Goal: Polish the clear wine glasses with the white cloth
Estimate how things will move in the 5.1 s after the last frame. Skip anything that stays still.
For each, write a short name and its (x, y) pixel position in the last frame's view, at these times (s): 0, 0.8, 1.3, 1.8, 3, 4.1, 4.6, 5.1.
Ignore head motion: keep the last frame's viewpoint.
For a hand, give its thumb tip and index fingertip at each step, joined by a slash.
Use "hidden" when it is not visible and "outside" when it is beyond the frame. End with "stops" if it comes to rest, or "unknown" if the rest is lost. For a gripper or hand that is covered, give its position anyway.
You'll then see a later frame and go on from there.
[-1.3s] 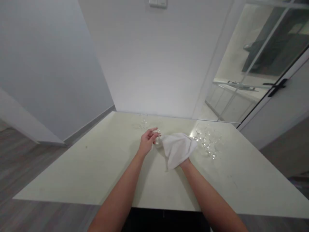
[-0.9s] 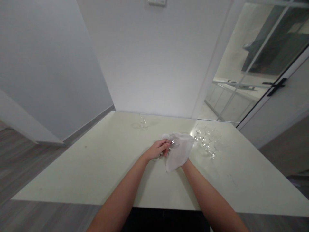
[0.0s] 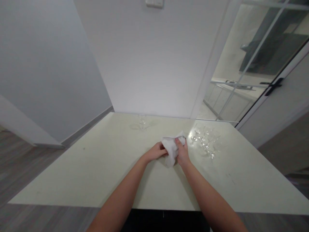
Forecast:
left hand: (171, 152)/(172, 148) (169, 153)/(171, 150) (168, 153)/(171, 150) (168, 153)/(171, 150) (168, 152)/(171, 149) (168, 151)/(169, 148) (165, 143)/(167, 144) (166, 146)/(168, 145)

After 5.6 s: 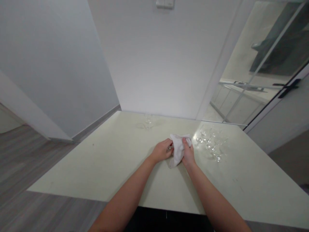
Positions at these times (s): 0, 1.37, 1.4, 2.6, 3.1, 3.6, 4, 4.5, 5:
left hand: (173, 150)/(175, 146) (172, 151)/(174, 148) (172, 151)/(174, 148) (172, 143)/(171, 146) (174, 150)/(174, 146) (170, 142)/(168, 144) (171, 142)/(169, 145) (172, 146)/(171, 145) (169, 143)/(167, 144)
right hand: (184, 139)/(184, 138) (184, 139)/(184, 139) (184, 139)/(184, 139) (183, 139)/(182, 139) (186, 138)/(183, 139) (182, 140)/(182, 139) (182, 140)/(182, 139) (187, 138)/(183, 139) (178, 142)/(180, 139)

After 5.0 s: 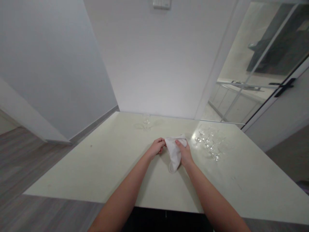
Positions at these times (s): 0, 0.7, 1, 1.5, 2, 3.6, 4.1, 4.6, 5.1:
white cloth: (174, 152) (174, 152) (172, 153) (173, 152) (173, 151) (177, 162) (175, 164) stops
left hand: (167, 143)/(166, 144) (165, 140)/(165, 143) (164, 140)/(165, 142) (166, 141)/(165, 144) (165, 140)/(165, 145) (162, 137)/(160, 142) stops
right hand: (177, 141)/(178, 139) (176, 142)/(177, 139) (175, 143)/(177, 139) (178, 141)/(176, 140) (180, 140)/(176, 140) (171, 150)/(171, 150) (172, 150)/(168, 149) stops

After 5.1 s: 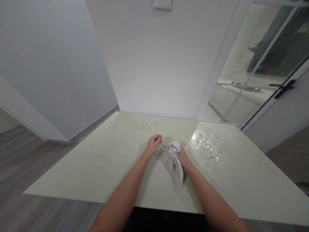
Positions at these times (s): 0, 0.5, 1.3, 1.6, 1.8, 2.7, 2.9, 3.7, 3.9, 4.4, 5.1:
white cloth: (175, 164) (175, 165) (176, 165) (176, 162) (175, 161) (177, 164) (176, 163) (177, 167) (176, 164) (170, 155) (171, 157)
clear wine glass: (168, 150) (168, 150) (167, 150) (169, 147) (170, 146) (170, 147) (169, 147) (171, 149) (170, 147) (177, 141) (178, 137)
left hand: (162, 136)/(160, 143) (163, 136)/(161, 143) (163, 136)/(161, 143) (163, 137)/(160, 142) (164, 137)/(161, 141) (164, 137)/(160, 141) (164, 137)/(160, 142) (166, 139)/(162, 143) (162, 136)/(159, 141) (172, 143)/(171, 146) (169, 141)/(167, 139)
right hand: (171, 151)/(169, 148) (171, 151)/(169, 148) (169, 152)/(168, 148) (173, 147)/(171, 147) (172, 148)/(171, 146) (171, 149)/(170, 147) (171, 150)/(169, 145) (171, 150)/(171, 150) (172, 149)/(171, 146) (174, 144)/(173, 141) (173, 144)/(172, 142)

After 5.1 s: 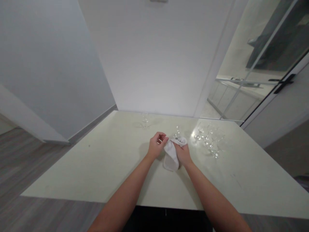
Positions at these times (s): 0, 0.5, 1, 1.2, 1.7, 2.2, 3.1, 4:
white cloth: (171, 155) (171, 165) (170, 166) (171, 168) (172, 169) (169, 167) (170, 168) (166, 156)
clear wine glass: (178, 135) (167, 139) (166, 139) (166, 139) (165, 138) (166, 139) (165, 138) (160, 135)
left hand: (168, 140)/(167, 137) (168, 140)/(169, 134) (169, 140)/(168, 134) (167, 139)/(167, 135) (167, 139)/(169, 135) (169, 140)/(169, 135) (168, 139)/(167, 133) (162, 135)/(159, 126)
right hand: (173, 143)/(171, 141) (167, 150)/(165, 146) (165, 150)/(164, 146) (166, 150)/(165, 146) (167, 150)/(166, 147) (166, 149)/(165, 146) (166, 149)/(165, 146) (173, 140)/(169, 141)

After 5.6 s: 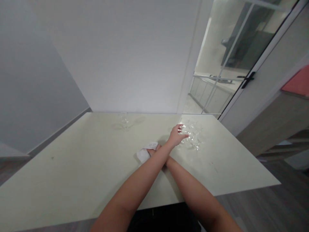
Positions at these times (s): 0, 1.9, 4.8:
clear wine glass: (182, 131) (182, 142) hidden
clear wine glass: (125, 120) (125, 120) (156, 147)
left hand: (188, 136)/(184, 126) (185, 146)/(182, 140) (160, 146)/(159, 148)

